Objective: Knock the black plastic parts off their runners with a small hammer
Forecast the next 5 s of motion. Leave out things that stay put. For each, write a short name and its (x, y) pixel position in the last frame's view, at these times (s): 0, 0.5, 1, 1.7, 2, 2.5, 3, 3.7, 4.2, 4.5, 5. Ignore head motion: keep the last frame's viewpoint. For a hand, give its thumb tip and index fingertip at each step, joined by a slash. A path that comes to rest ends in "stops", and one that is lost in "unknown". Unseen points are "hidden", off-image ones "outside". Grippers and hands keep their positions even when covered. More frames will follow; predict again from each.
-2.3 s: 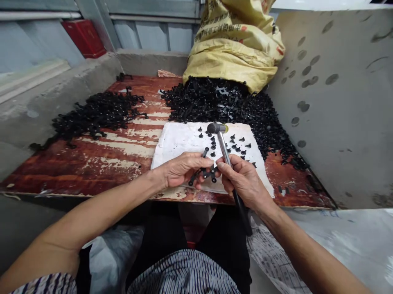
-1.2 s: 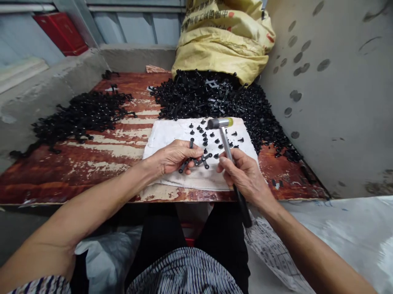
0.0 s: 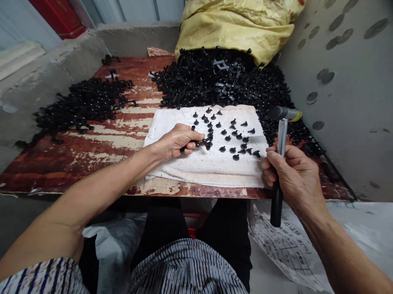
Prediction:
small hammer with black and yellow head: (281, 153) (255, 152) (251, 157) (250, 157) (245, 155) (235, 153) (245, 150) (257, 146) (241, 148) (236, 139) (243, 158)
black plastic scissor-link piece: (197, 142) (198, 142) (197, 141) (198, 142) (198, 142) (198, 143) (198, 144) (198, 145) (199, 146) (194, 143) (215, 155)
left hand: (205, 138)/(199, 135) (208, 137)/(201, 132) (207, 138)/(200, 133) (206, 138)/(202, 134) (208, 138)/(203, 134) (206, 137)/(200, 137) (205, 139)/(201, 138) (206, 138)/(203, 136) (207, 140)/(202, 139) (204, 138)/(198, 140) (219, 151)/(214, 149)
right hand: (265, 150)/(270, 153) (254, 158)/(248, 150) (249, 163)/(243, 153) (249, 163)/(243, 152) (246, 166)/(239, 145) (248, 164)/(238, 135) (247, 165)/(242, 133) (256, 161)/(246, 128) (246, 164)/(236, 136) (245, 168)/(232, 133) (234, 159)/(234, 165)

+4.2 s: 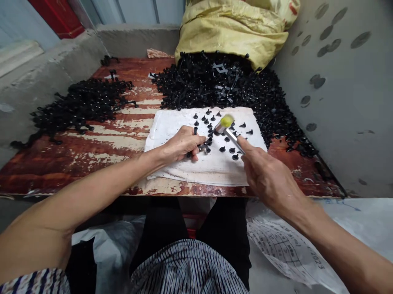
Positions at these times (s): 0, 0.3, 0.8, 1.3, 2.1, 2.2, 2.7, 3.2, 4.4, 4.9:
small hammer with black and yellow head: (241, 148) (235, 140) (243, 158) (234, 159) (267, 162) (267, 163) (270, 163) (262, 159) (275, 164) (274, 164)
black plastic scissor-link piece: (199, 146) (195, 143) (216, 155) (221, 163) (206, 159) (206, 159) (207, 153) (234, 177) (211, 157) (210, 157)
left hand: (207, 140)/(202, 139) (204, 138)/(199, 141) (219, 151)/(215, 148) (217, 167)/(213, 171) (215, 150)/(215, 140) (216, 153)/(219, 139) (212, 146)/(215, 141) (233, 169)/(234, 157) (220, 148)/(215, 156) (221, 148)/(215, 156)
right hand: (245, 163)/(235, 136) (245, 167)/(232, 133) (235, 158)/(235, 165) (226, 163)/(225, 170) (260, 162)/(259, 161) (259, 162)/(259, 161) (262, 163)/(262, 161) (244, 159)/(253, 164) (261, 160)/(267, 165) (260, 161)/(265, 164)

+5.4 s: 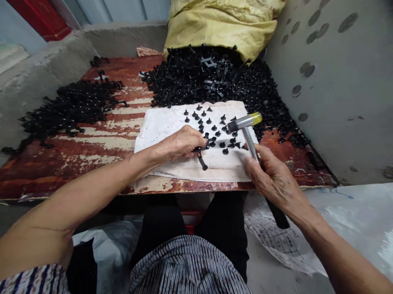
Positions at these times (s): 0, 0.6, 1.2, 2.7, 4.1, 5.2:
small hammer with black and yellow head: (254, 154) (255, 147) (254, 155) hidden (258, 142) (258, 176)
black plastic scissor-link piece: (200, 151) (201, 153) (201, 153) (200, 152) (203, 169) (219, 171)
left hand: (207, 143)/(199, 150) (207, 144)/(200, 152) (209, 143)/(201, 150) (209, 143)/(200, 149) (214, 160)/(204, 167) (220, 157)/(217, 164)
right hand: (246, 158)/(241, 149) (254, 165)/(252, 130) (253, 165)/(252, 144) unknown

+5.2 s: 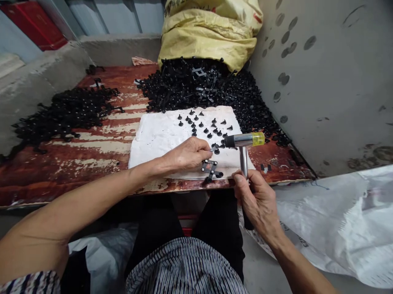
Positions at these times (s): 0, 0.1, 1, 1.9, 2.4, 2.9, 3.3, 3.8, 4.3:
small hammer with black and yellow head: (244, 171) (248, 169) (253, 166) (268, 155) (266, 159) (246, 160) (254, 156) (252, 163) (244, 162)
black plastic scissor-link piece: (210, 169) (210, 168) (212, 165) (209, 165) (209, 164) (207, 164) (213, 178) (215, 167) (213, 162)
left hand: (211, 156)/(208, 163) (211, 155)/(208, 161) (214, 152)/(212, 160) (215, 154)/(205, 160) (213, 154)/(206, 159) (212, 154)/(204, 157) (220, 165)/(210, 171) (209, 152)/(204, 166) (214, 154)/(207, 164)
right hand: (236, 176)/(234, 180) (241, 171)/(239, 179) (244, 167)/(242, 177) (259, 169)/(257, 142) (257, 173)/(256, 146) (251, 175)/(244, 151) (237, 167)/(236, 158) (233, 167)/(236, 174) (226, 167)/(230, 174)

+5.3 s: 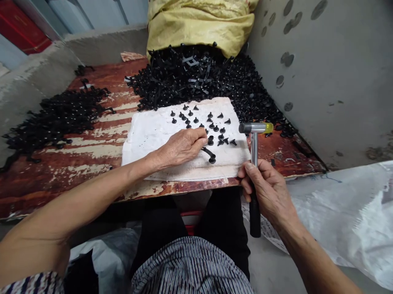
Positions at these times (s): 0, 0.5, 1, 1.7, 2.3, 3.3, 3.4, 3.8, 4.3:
small hammer with black and yellow head: (254, 163) (255, 162) (255, 162) (255, 161) (238, 154) (257, 146) (254, 148) hidden hidden
black plastic scissor-link piece: (206, 149) (206, 150) (206, 151) (206, 150) (205, 151) (156, 116) (117, 103) hidden hidden
left hand: (205, 140)/(202, 148) (206, 140)/(204, 149) (206, 141)/(204, 147) (206, 141)/(204, 149) (204, 143)/(199, 151) (149, 110)/(151, 117) (114, 94)/(117, 97) (151, 100)/(151, 98) (122, 86)/(118, 78)
right hand: (245, 161)/(245, 174) (245, 162)/(245, 174) (245, 162)/(245, 174) (245, 162)/(245, 174) (246, 165)/(236, 136) (249, 148)/(248, 141) (248, 147)/(248, 142) unknown

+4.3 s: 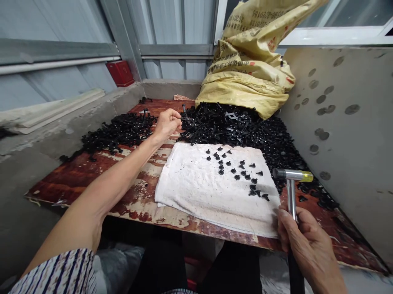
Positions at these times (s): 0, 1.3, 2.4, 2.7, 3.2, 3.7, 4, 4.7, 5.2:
small hammer with black and yellow head: hidden (260, 210) (267, 204) (268, 204) (267, 204) (268, 203) (268, 203) (258, 179) (261, 179)
black plastic scissor-link piece: (182, 117) (240, 219) (210, 179) (210, 180) (210, 180) (209, 180) (208, 179) stops
left hand: (181, 124)/(181, 119) (229, 207)/(234, 200) (213, 171)/(215, 173) (213, 171)/(214, 174) (213, 172)/(214, 176) (213, 171)/(214, 175) (212, 171)/(214, 175) stops

